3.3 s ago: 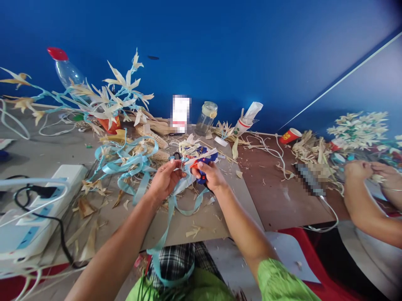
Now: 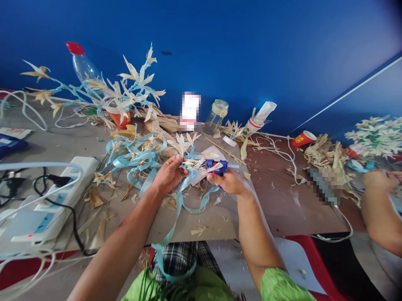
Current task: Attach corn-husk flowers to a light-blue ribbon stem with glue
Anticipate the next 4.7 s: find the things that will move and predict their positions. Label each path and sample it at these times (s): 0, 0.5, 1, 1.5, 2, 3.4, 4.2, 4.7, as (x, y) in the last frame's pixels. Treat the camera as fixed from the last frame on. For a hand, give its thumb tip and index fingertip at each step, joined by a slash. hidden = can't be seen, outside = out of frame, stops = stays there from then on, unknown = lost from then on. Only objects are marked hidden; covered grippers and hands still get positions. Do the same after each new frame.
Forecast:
blue hot glue gun: (214, 166) (214, 167) (216, 168) (217, 168) (218, 168) hidden (213, 158) (214, 158)
light-blue ribbon stem with corn-husk flowers: (187, 162) (187, 161) (187, 161) (188, 161) (188, 161) (184, 159) (181, 155) (182, 154)
left hand: (183, 156)/(183, 160) (183, 156)/(184, 161) (183, 157)/(184, 162) (185, 157)/(186, 163) (186, 157)/(186, 163) (178, 153)/(180, 160) stops

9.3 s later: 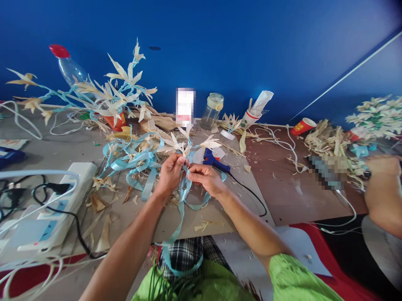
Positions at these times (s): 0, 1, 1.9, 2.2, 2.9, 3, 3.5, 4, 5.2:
light-blue ribbon stem with corn-husk flowers: (187, 156) (188, 155) (186, 154) (185, 154) (193, 153) (192, 153) (181, 155) (192, 153) (198, 154)
left hand: (185, 157)/(185, 164) (184, 157)/(188, 159) (189, 161)/(187, 165) (190, 161)/(188, 163) (191, 160)/(195, 162) (192, 161)/(197, 163) (189, 164)/(190, 161) (193, 163)/(188, 165) (195, 165)/(195, 166)
right hand: (187, 176)/(190, 180) (188, 173)/(190, 172) (188, 172)/(193, 171) (192, 169)/(192, 171) (196, 165)/(199, 165) (195, 165)/(199, 166) (191, 171)/(195, 170) (191, 169)/(191, 170) (200, 168)/(201, 168)

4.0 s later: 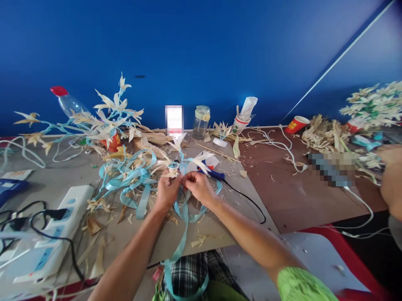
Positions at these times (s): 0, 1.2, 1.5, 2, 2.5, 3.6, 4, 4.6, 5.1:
light-blue ribbon stem with corn-husk flowers: (182, 166) (186, 166) (182, 167) (174, 167) (173, 168) (174, 169) (171, 169) (178, 164) (177, 166)
left hand: (184, 175)/(180, 178) (185, 177)/(185, 179) (185, 180)/(185, 175) (180, 174)/(176, 173) (180, 172)/(176, 174) (178, 176)/(180, 170) (181, 174)/(178, 174) (182, 176)/(185, 170) (187, 175)/(184, 180)

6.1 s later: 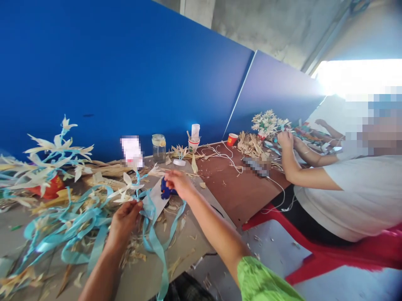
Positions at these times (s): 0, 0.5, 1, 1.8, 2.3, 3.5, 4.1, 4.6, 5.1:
light-blue ribbon stem with corn-husk flowers: (138, 191) (136, 193) (136, 191) (128, 193) (131, 194) (136, 194) (136, 195) (134, 195) (117, 191)
single corn-husk flower: hidden (180, 152) (181, 148) (164, 166) (150, 186) (152, 187) (152, 186) (154, 182) (159, 176)
left hand: (146, 202)/(140, 205) (142, 203)/(139, 206) (142, 201)/(139, 206) (136, 203)/(132, 206) (138, 204)/(135, 207) (143, 205)/(138, 208) (142, 204)/(138, 208) (140, 204)/(137, 207) (128, 202)/(123, 205)
right hand: (165, 176)/(164, 176) (181, 152)/(184, 151) (180, 150)/(182, 149) (155, 175)/(160, 178) (140, 199)/(151, 202) (144, 199)/(149, 204) (145, 198)/(152, 202) (154, 190)/(157, 184) (161, 185)/(162, 180)

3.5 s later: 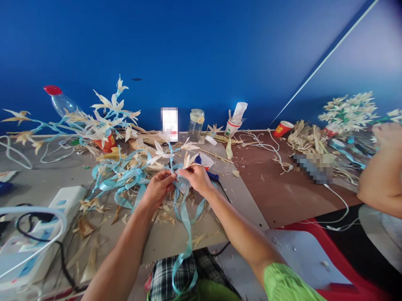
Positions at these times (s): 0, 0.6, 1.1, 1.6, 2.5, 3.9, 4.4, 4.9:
blue hot glue gun: (206, 171) (206, 171) (206, 171) (206, 171) (206, 171) (226, 163) (202, 178) (207, 181)
light-blue ribbon stem with corn-husk flowers: (171, 164) (172, 164) (170, 164) (157, 157) (166, 159) (166, 162) stops
single corn-husk flower: (188, 161) (189, 160) (190, 156) (194, 151) (192, 164) (189, 168) stops
left hand: (177, 175)/(173, 177) (177, 175)/(173, 177) (175, 174)/(171, 176) (165, 169)/(160, 171) (172, 174)/(169, 176) stops
right hand: (178, 170)/(182, 176) (180, 169)/(185, 175) (187, 164)/(191, 159) (194, 161)/(196, 157) (198, 159)/(197, 156) (222, 173)/(219, 171) (199, 191)/(196, 189) (200, 192)/(198, 193)

